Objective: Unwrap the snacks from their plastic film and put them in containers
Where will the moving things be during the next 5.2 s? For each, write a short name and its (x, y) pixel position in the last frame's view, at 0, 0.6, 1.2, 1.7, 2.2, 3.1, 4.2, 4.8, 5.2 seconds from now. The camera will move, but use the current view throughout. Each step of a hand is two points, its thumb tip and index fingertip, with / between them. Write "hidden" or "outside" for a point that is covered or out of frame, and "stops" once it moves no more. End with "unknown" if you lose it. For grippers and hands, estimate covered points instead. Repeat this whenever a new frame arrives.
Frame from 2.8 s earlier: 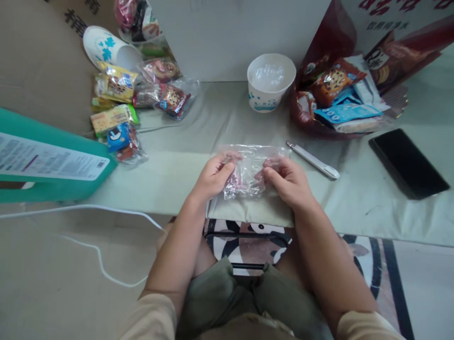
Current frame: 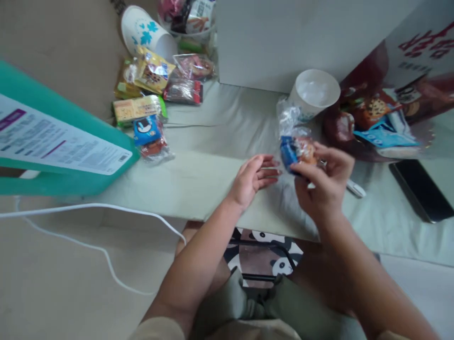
clear plastic film: (291, 127) (300, 179) (277, 163) (281, 164) (268, 152) (268, 164) (300, 136) (279, 171) (298, 137)
brown cookie packet: (302, 151) (290, 196) (275, 172) (277, 170) (268, 161) (295, 185) hidden (289, 173) (300, 187)
blue snack packet: (288, 151) hidden hidden (268, 159) (274, 173) (283, 179) (296, 164) (304, 177) (296, 164)
white utility knife: (353, 187) (353, 187) (353, 187) (333, 174) (304, 185) (345, 178) stops
left hand: (273, 160)/(275, 164) (300, 189)/(289, 167) (290, 178)/(268, 160) (295, 183)/(272, 155) (285, 169)/(252, 153) (285, 167)/(270, 173) (292, 195)/(284, 164) (308, 145)/(295, 153) (294, 67)/(348, 83)
right hand: (294, 175)/(284, 168) (307, 182)/(298, 178) (313, 190)/(302, 181) (338, 184)/(325, 185) (316, 195)/(303, 201) (290, 198)/(297, 166) (320, 160)/(302, 162) (328, 163)/(294, 163) (352, 164)/(305, 158)

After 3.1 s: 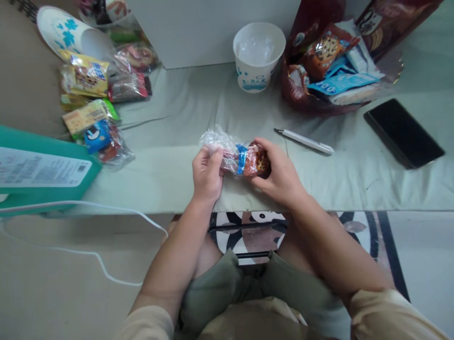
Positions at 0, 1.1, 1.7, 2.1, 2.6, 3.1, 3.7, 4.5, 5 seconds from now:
clear plastic film: (221, 146) (249, 105) (228, 150) (212, 102) (165, 119) (219, 140) (223, 143) (244, 151) (239, 161)
brown cookie packet: (252, 161) hidden (245, 151) (259, 161) (257, 150) (312, 115) (403, 58) stops
blue snack packet: (240, 159) (252, 140) (263, 152) (248, 140) (252, 132) (302, 96) (383, 37) stops
left hand: (222, 145)/(220, 155) (244, 173)/(233, 142) (203, 115)/(196, 128) (102, 22)/(120, 21) (91, 117)/(88, 115) (165, 127)/(164, 141) (175, 129)/(170, 138) (210, 161)/(216, 160) (193, 157)/(190, 156)
right hand: (248, 177)/(248, 142) (261, 130)/(255, 136) (273, 131)/(245, 139) (290, 126)/(254, 131) (249, 154)/(267, 125) unknown

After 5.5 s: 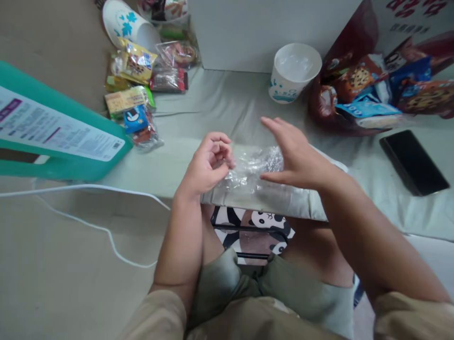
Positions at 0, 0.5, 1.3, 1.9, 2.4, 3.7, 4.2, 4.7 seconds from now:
clear plastic film: (252, 170) (265, 148) (270, 182) (269, 163) (263, 160) (300, 52) hidden hidden
left hand: (232, 169)/(226, 143) (248, 164)/(250, 160) (258, 159)/(251, 163) (258, 163)/(255, 163) (245, 170)/(244, 172) (239, 155)/(245, 151) (240, 155)/(243, 159) (241, 153)/(245, 156)
right hand: (259, 177)/(258, 143) (260, 160)/(258, 158) (305, 159)/(292, 173) (290, 165)/(286, 159) (277, 173)/(274, 176) (310, 30)/(311, 47) (270, 73)/(281, 79) unknown

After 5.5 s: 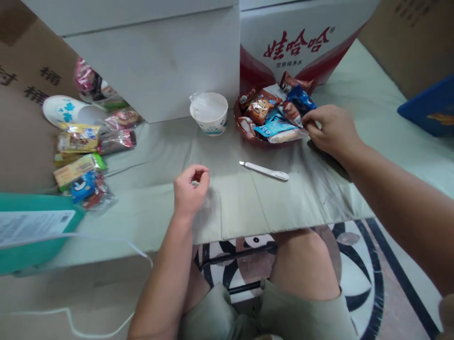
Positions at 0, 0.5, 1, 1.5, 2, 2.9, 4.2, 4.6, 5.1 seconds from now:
white utility knife: (265, 171) (265, 171) (265, 171) (265, 171) (265, 171) (265, 171) (233, 185) (262, 174) (262, 174)
pink snack packs: (122, 119) (122, 119) (135, 136) (150, 156) (207, 185) (199, 185) (177, 175) (204, 183) (210, 180)
clear plastic film: (122, 117) (122, 117) (133, 134) (147, 154) (206, 175) (197, 174) (175, 172) (199, 179) (229, 178)
left hand: (205, 176)/(208, 174) (188, 188)/(193, 187) (192, 196)/(197, 196) (191, 193)/(196, 192) (192, 187)/(201, 175) (203, 194)/(198, 180) (176, 181)/(162, 182) (196, 185)/(186, 193) (170, 180)/(168, 181)
right hand: (311, 124)/(300, 125) (152, 152)/(140, 146) (130, 135)/(122, 129) (159, 160)/(161, 155) (212, 184)/(209, 175) (233, 184)/(229, 178) (234, 189)/(235, 189) (233, 193)/(218, 184) (251, 183)/(245, 179)

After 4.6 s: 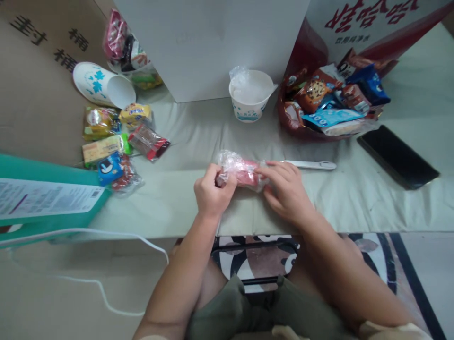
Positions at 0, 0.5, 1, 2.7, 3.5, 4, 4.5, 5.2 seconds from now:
pink snack packs: (241, 171) (247, 169) (246, 174) (372, 75) (329, 88) stops
clear plastic film: (236, 166) (269, 168) (259, 177) (234, 189) (245, 194) (258, 198) (265, 195) (252, 180)
left hand: (232, 172)/(220, 180) (203, 164)/(200, 165) (204, 153)/(199, 162) (187, 168)/(188, 174) (187, 168)/(188, 172) (218, 179)/(215, 187) (220, 177)/(219, 169) (206, 165)/(228, 173)
right hand: (271, 185)/(255, 173) (293, 176)/(286, 171) (300, 144)/(296, 145) (326, 99)/(361, 49) (262, 236)/(257, 229) (319, 198)/(313, 207) (292, 193)/(303, 161) (252, 166)/(259, 172)

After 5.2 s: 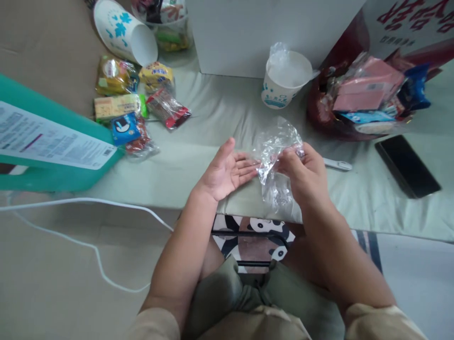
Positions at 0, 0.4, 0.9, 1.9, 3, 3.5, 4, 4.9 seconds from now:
white utility knife: (333, 163) (333, 163) (333, 163) (333, 163) (333, 163) (333, 163) (327, 161) (316, 156)
clear plastic film: (277, 161) (287, 174) (271, 170) (288, 161) (277, 63) (281, 64) (285, 66) (285, 66)
film-wrapped dark red snack pack: (168, 108) (168, 108) (168, 108) (168, 108) (168, 108) (168, 108) (194, 120) (263, 141)
left hand: (235, 137)/(249, 152) (275, 162)/(264, 137) (262, 149)/(257, 145) (263, 144)/(264, 159) (258, 134)/(258, 134) (252, 148)/(252, 154) (253, 179)/(253, 181) (277, 132)/(268, 122)
right hand: (282, 146)/(283, 154) (299, 153)/(308, 139) (286, 157)/(282, 155) (314, 147)/(303, 160) (290, 56)/(291, 62) (226, 49)/(238, 44) (200, 135)/(191, 132) (309, 162)/(303, 149)

